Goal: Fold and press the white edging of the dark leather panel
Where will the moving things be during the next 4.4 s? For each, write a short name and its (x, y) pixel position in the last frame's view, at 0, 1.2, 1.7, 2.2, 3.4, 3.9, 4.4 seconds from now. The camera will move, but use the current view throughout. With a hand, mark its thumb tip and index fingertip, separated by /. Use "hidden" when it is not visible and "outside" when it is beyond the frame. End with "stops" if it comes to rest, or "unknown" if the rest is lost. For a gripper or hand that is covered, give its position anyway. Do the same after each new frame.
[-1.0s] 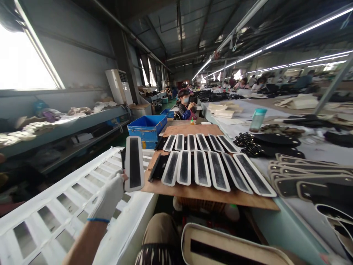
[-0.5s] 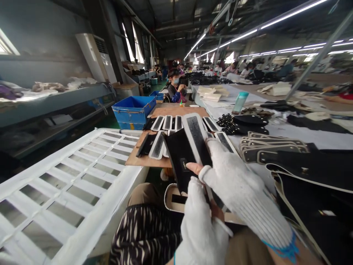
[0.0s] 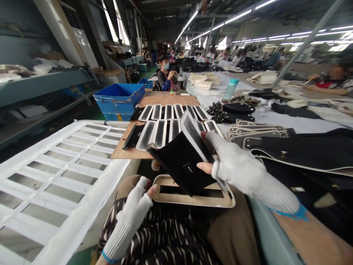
dark leather panel with white edging: (199, 146) (191, 190) (191, 189) (191, 192) (195, 191) stops
black bag body with cream rim: (192, 195) (181, 201) (181, 201) hidden (188, 187) (192, 188) (191, 180)
right hand: (202, 161)/(202, 138) (195, 197)/(181, 183) (192, 203)/(178, 190) (186, 205)/(177, 190) (173, 192)/(168, 192) (172, 191)/(168, 193) (171, 194)/(168, 193)

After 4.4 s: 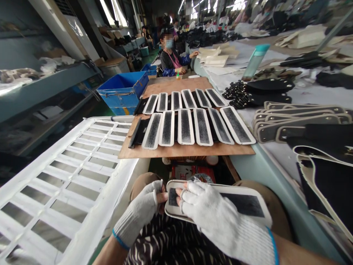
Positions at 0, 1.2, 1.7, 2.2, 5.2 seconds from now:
dark leather panel with white edging: (215, 202) (213, 204) (214, 202) (213, 209) (199, 202)
black bag body with cream rim: (213, 213) (212, 217) hidden hidden (196, 211)
right hand: (183, 204)/(180, 201) (184, 210)/(178, 206) (183, 206)/(177, 203) (192, 208)/(178, 197) (232, 202)/(223, 197)

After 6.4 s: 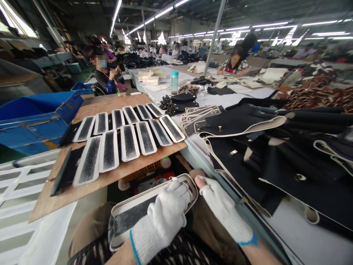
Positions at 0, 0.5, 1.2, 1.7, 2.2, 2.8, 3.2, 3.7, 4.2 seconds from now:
dark leather panel with white edging: (153, 210) (151, 210) (151, 210) (150, 211) (152, 210) (153, 209) (152, 208) (153, 206) (160, 205)
black bag body with cream rim: (156, 220) (153, 220) (153, 220) (153, 222) (154, 221) (155, 219) (154, 217) (156, 216) (163, 218)
left hand: (184, 206)/(198, 194) (189, 209)/(193, 195) (183, 212)/(195, 194) (182, 210)/(193, 192) (184, 210)/(193, 196) (179, 203)/(195, 195) (176, 207)/(191, 198) (175, 193)/(185, 190) (194, 181)/(188, 188)
right hand: (198, 182)/(196, 181) (194, 184)/(192, 187) (198, 184)/(197, 189) (193, 182)/(193, 184) unknown

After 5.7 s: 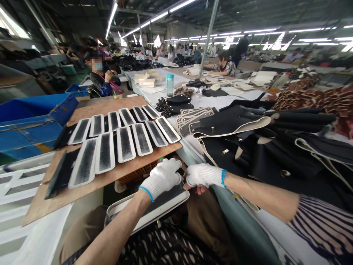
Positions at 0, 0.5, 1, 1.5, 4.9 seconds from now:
right hand: (184, 191)/(192, 190) (183, 187)/(190, 184) (182, 178)/(187, 180) (143, 192)/(140, 197) (160, 186)/(164, 187)

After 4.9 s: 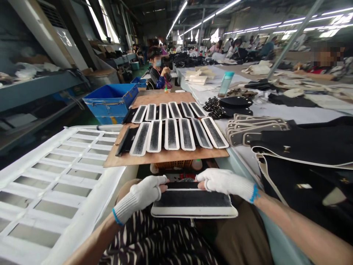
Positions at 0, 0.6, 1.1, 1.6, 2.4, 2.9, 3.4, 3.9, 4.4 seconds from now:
dark leather panel with white edging: (193, 199) (191, 202) (193, 202) (183, 199) (191, 198) (193, 197) (192, 197) (194, 199) (194, 200)
black bag body with cream rim: (193, 215) (190, 216) (192, 216) (183, 216) (190, 214) (192, 215) (191, 214) (193, 215) (193, 218)
right hand: (202, 187)/(204, 190) (174, 190)/(180, 193) (193, 189)/(201, 192) (199, 185)/(197, 185) (197, 216)/(193, 224) (201, 229)/(188, 220) (198, 223)/(190, 220) (175, 215)/(175, 183) (179, 210)/(173, 187)

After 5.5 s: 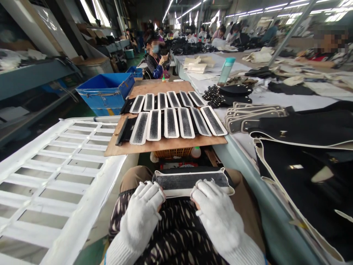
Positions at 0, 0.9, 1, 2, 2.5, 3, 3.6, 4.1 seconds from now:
left hand: (157, 196)/(165, 194) (162, 188)/(165, 188) (163, 188)/(166, 189) (176, 206)/(185, 197) (185, 213)/(195, 195) (193, 215)/(194, 191) (187, 199)/(194, 194) (192, 197)/(201, 193)
right hand: (201, 202)/(192, 200) (193, 188)/(191, 193) (193, 189)/(191, 195) (199, 190)/(195, 192) (210, 187)/(208, 191) (210, 208)/(200, 198) (215, 202)/(206, 196) (226, 202)/(217, 198)

